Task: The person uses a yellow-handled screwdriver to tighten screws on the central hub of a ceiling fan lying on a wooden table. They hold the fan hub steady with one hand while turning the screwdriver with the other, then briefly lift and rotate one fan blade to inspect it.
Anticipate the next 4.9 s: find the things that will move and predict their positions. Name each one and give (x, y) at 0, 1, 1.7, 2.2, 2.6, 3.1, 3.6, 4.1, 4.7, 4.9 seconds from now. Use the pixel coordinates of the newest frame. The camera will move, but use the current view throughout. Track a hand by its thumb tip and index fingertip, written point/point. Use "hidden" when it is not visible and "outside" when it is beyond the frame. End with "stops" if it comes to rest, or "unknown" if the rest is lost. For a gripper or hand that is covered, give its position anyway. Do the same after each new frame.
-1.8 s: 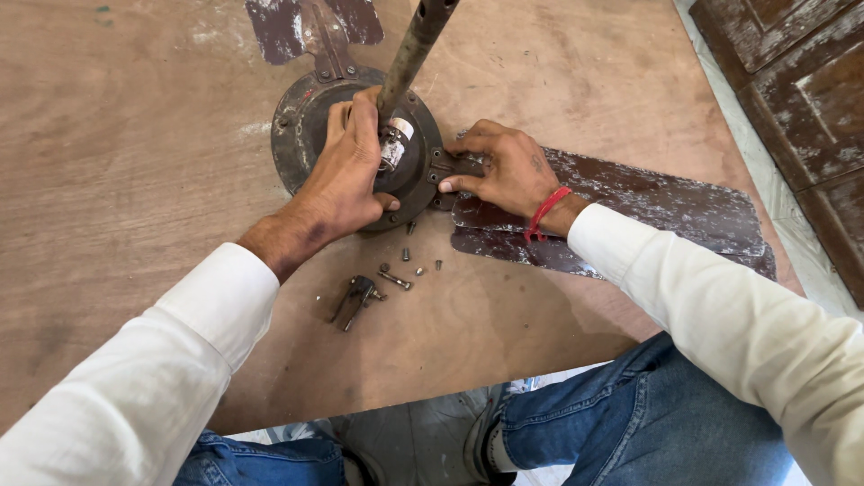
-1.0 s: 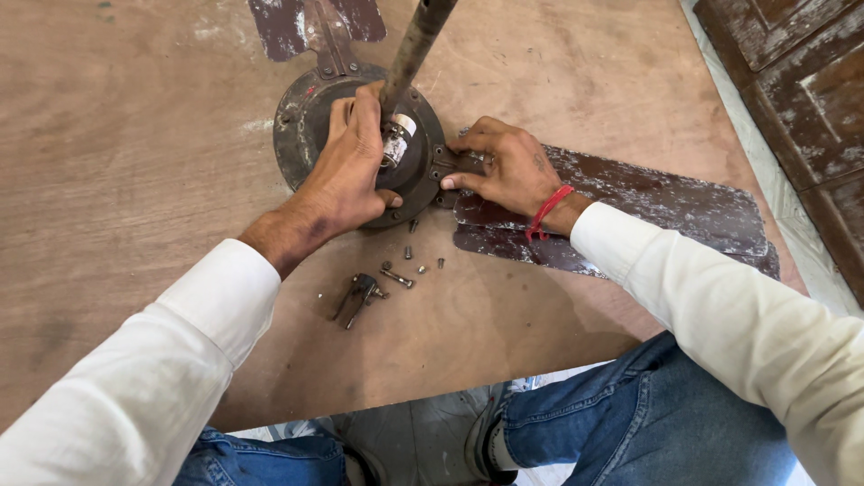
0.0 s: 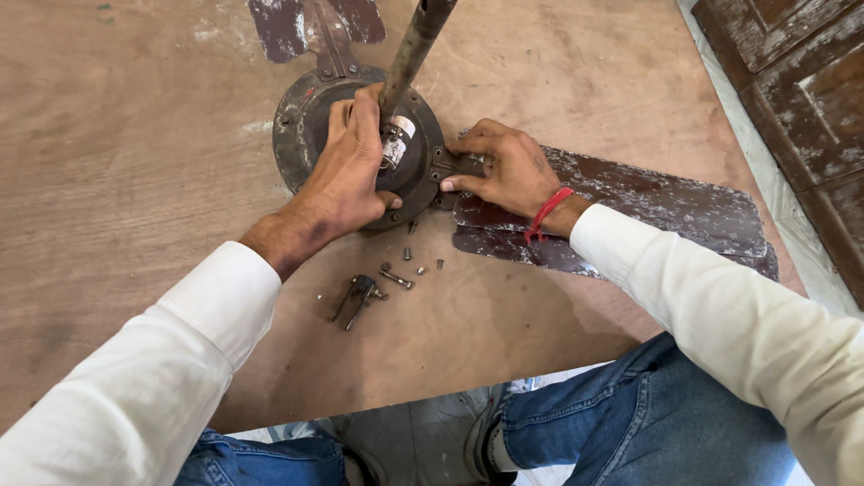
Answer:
right hand: (443, 190)/(450, 148) (443, 192)/(452, 147) (442, 189)/(452, 147) (442, 189)/(452, 146) (443, 191)/(452, 147) (443, 190)/(452, 146) (444, 192)/(453, 148) (444, 191)/(455, 150) (443, 190)/(452, 149) (457, 152)/(451, 135)

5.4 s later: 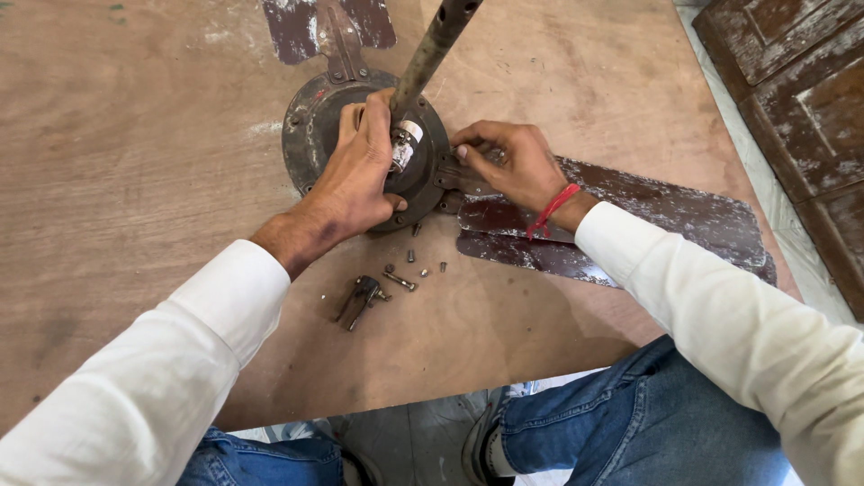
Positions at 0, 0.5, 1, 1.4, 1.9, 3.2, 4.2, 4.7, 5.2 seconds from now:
yellow-handled screwdriver: hidden hidden hidden hidden hidden hidden (494, 135) (482, 110) (471, 118)
small metal screw: (454, 144) (445, 157) stops
right hand: (463, 152)/(456, 140) (454, 162)/(448, 148) (454, 164)/(446, 152) (453, 163)/(451, 150) (445, 160)/(446, 141) (453, 161)/(452, 143) (508, 107)/(504, 81) (496, 103)/(497, 50) (477, 115)/(473, 73)

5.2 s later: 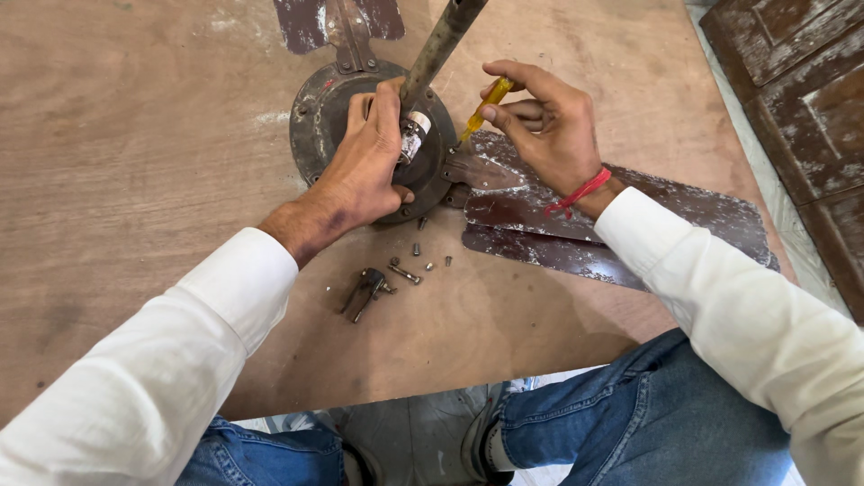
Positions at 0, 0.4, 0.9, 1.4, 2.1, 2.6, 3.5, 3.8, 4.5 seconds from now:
right hand: (488, 110)/(485, 66) (489, 110)/(486, 68) (494, 109)/(486, 61) (490, 113)/(496, 85) (493, 109)/(496, 91) stops

